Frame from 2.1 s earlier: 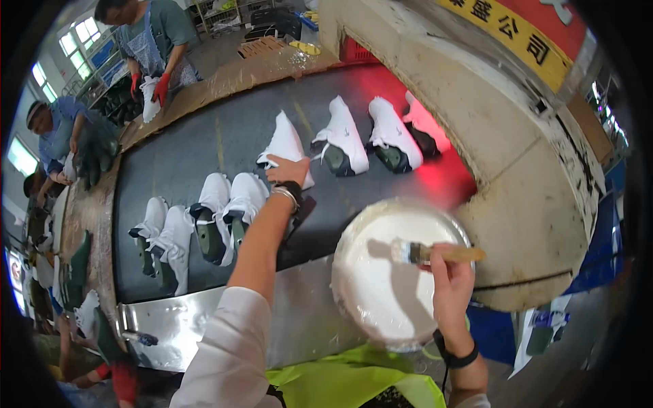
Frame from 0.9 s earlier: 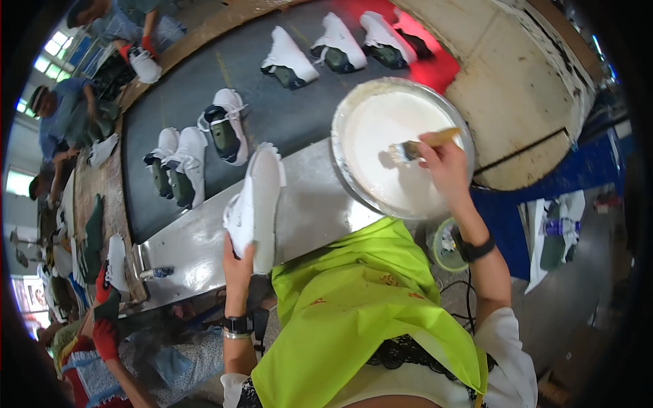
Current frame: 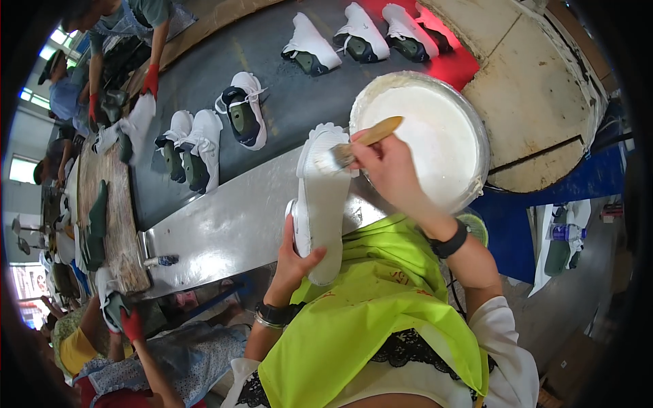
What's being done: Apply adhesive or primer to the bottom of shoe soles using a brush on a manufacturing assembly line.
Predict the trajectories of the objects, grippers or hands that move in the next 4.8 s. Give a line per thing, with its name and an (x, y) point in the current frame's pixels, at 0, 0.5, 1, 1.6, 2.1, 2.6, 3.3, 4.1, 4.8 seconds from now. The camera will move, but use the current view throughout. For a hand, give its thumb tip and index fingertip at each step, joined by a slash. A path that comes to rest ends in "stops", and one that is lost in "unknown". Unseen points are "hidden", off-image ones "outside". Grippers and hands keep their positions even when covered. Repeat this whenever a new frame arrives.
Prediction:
wooden-handled brush: (361, 142) (376, 160) (331, 124) (337, 122) (347, 144) (344, 164) (397, 127) (406, 132) (410, 141)
white sneaker on green last: (322, 202) (313, 202) (318, 207) (304, 207) (290, 207) (272, 192) (238, 68) (278, 55) (278, 55)
white sneaker on green last: (244, 110) (244, 110) (244, 110) (244, 110) (244, 110) (244, 110) (244, 110) (244, 110) (217, 105)
left hand: (323, 248)/(296, 212) (317, 249)/(292, 212) (324, 246)/(294, 210) (305, 252)/(287, 214) (295, 253)/(285, 217) (274, 232)/(280, 208) (250, 81)/(230, 87) (280, 73)/(239, 61) (225, 106)/(209, 115)
right hand: (359, 141)/(358, 136) (368, 158)/(369, 157) (322, 130)/(327, 125) (332, 133)/(333, 130) (341, 154)/(343, 150) (341, 160)/(344, 156) (394, 128)/(394, 122) (406, 131)/(405, 127) (405, 142)/(403, 135)

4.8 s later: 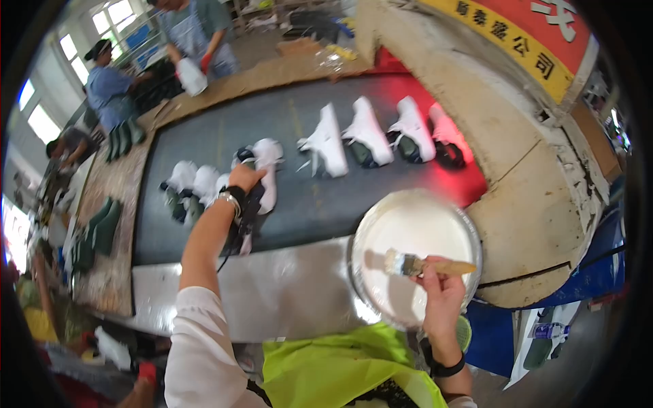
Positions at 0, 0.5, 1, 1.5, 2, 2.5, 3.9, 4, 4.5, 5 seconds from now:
wooden-handled brush: (431, 266) (427, 271) (428, 244) (346, 253) (362, 267) (326, 235) (334, 242) (336, 244) (330, 270) (285, 270)
white sneaker on green last: (262, 173) (248, 295) (276, 286) (306, 308) (290, 304) (299, 309) (278, 308) (276, 308) (270, 306) (277, 312)
left hand: (266, 172)/(248, 174) (242, 304)/(220, 279) (269, 305)/(253, 268) (297, 337)/(298, 309) (287, 335)/(294, 310) (300, 336)/(293, 304) (271, 337)/(278, 311) (269, 337)/(277, 311) (265, 336)/(276, 311) (275, 341)/(275, 309)
right hand: (427, 267)/(426, 259) (422, 272)/(423, 263) (422, 246)/(425, 241) (338, 255)/(339, 247) (355, 266)/(360, 264) (314, 246)/(320, 241) (333, 249)/(338, 243) (326, 255)/(330, 248) (322, 275)/(329, 270) (280, 275)/(286, 268)

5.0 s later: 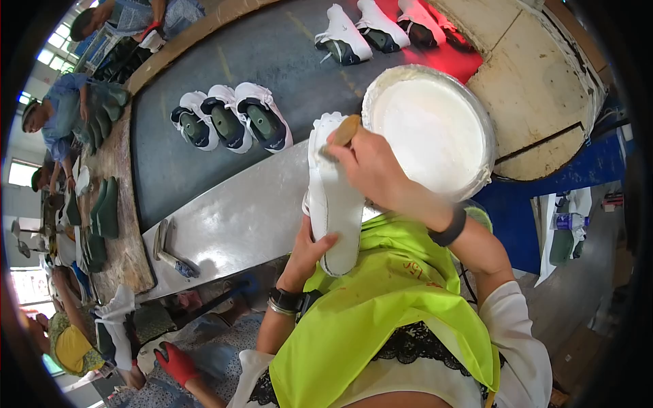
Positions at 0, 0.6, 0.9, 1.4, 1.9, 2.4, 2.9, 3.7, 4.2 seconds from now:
wooden-handled brush: (340, 137) (383, 141) (424, 127) (454, 126) (464, 140) (441, 136) (438, 111) (379, 140) (333, 164)
white sneaker on green last: (335, 195) (314, 123) (277, 46) (300, 38) stops
white sneaker on green last: (263, 117) (263, 117) (263, 117) (263, 117) (263, 106) (264, 197) (267, 184) (317, 205) (317, 202)
left hand: (335, 235)/(323, 205) (312, 165)/(305, 147) (310, 56)/(270, 66) (286, 109)/(239, 113) (274, 104)/(239, 115) (248, 215)/(245, 217) (277, 216)/(251, 201) (324, 254)/(300, 217) (330, 245)/(301, 213)
right hand: (338, 142)/(340, 136) (378, 146)/(381, 138) (422, 129)/(422, 122) (450, 129)/(449, 121) (463, 140)/(460, 133) (441, 136)/(439, 129) (432, 114)/(431, 110) (368, 139)/(371, 140) (326, 161)/(330, 154)

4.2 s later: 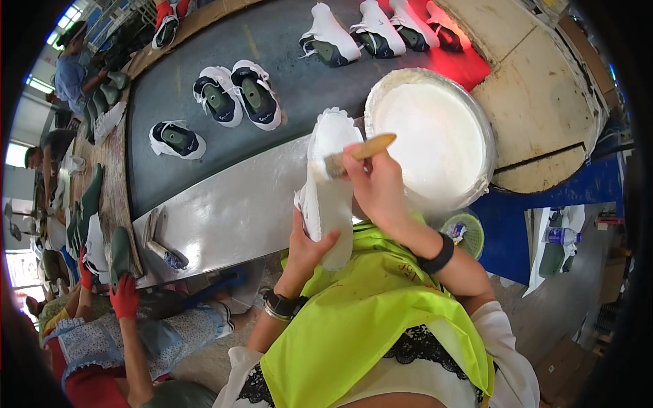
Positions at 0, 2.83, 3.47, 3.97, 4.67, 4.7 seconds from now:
wooden-handled brush: (354, 155) (414, 133) (425, 148) (438, 162) (416, 122) (422, 117)
white sneaker on green last: (331, 190) (288, 40) (302, 42) stops
white sneaker on green last: (256, 95) (256, 95) (243, 78) (221, 146) (270, 193) (275, 194)
left hand: (339, 233)/(311, 199) (312, 49)/(266, 50) (251, 90)/(243, 97) (201, 169)/(212, 170) (268, 229)/(244, 205) (269, 231)/(253, 210)
right hand: (348, 150)/(351, 145) (409, 134)/(409, 127) (424, 147)/(422, 141) (428, 161)/(427, 153) (410, 129)/(415, 127) (416, 122)/(418, 120)

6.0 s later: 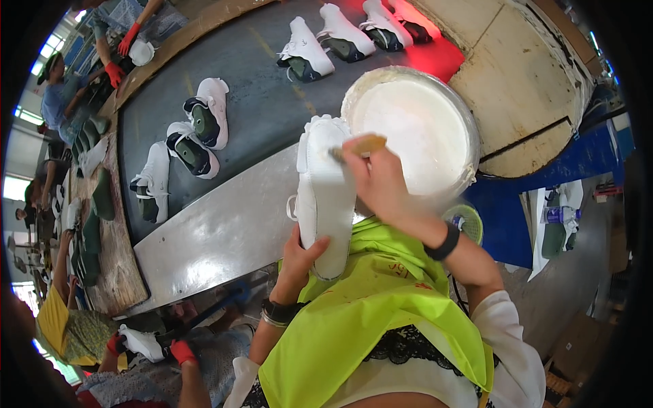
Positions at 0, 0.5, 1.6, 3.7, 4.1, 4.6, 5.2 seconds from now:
wooden-handled brush: (356, 148) (334, 152) (345, 138) (380, 125) (408, 115) (373, 121) (373, 128)
white sneaker on green last: (325, 197) (326, 200) (302, 202) (242, 61) (253, 48) stops
white sneaker on green last: (208, 113) (208, 113) (208, 113) (208, 113) (227, 79) (211, 110) (213, 208)
left hand: (326, 240)/(317, 221) (334, 237)/(317, 218) (305, 244)/(305, 227) (284, 77)/(259, 88) (240, 100)/(222, 87) (210, 108)/(200, 110) (222, 238)/(184, 219)
right hand: (348, 152)/(349, 143) (328, 155)/(335, 148) (343, 148)/(341, 143) (389, 123)/(389, 118) (391, 120)/(390, 113) (362, 120)/(363, 115) (370, 130)/(369, 123)

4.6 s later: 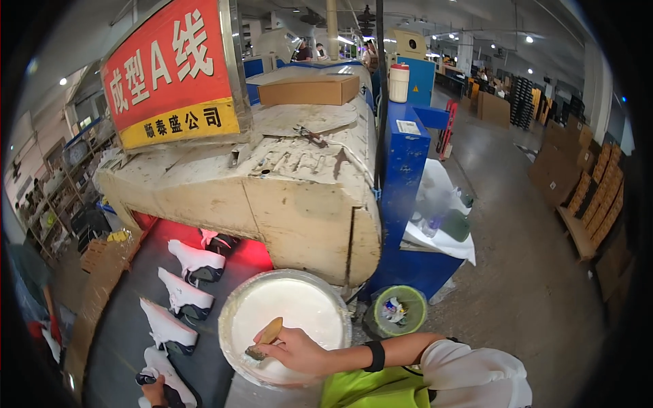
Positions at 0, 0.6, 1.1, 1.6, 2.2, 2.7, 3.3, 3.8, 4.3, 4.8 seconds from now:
wooden-handled brush: (265, 339) (271, 333) (257, 327) (232, 380) (245, 376) (201, 374) (233, 387) (219, 369) outside (251, 387)
white sneaker on green last: (165, 379) outside outside outside outside outside outside outside outside outside
left hand: (161, 377)/(155, 380) outside outside outside outside outside outside outside outside outside
right hand: (259, 346)/(257, 338) (270, 337)/(266, 331) (261, 332)/(264, 325) (229, 382)/(226, 378) (241, 380)/(243, 374) (202, 381)/(202, 373) (233, 396)/(232, 391) (217, 378)/(219, 372) outside (249, 392)/(249, 386)

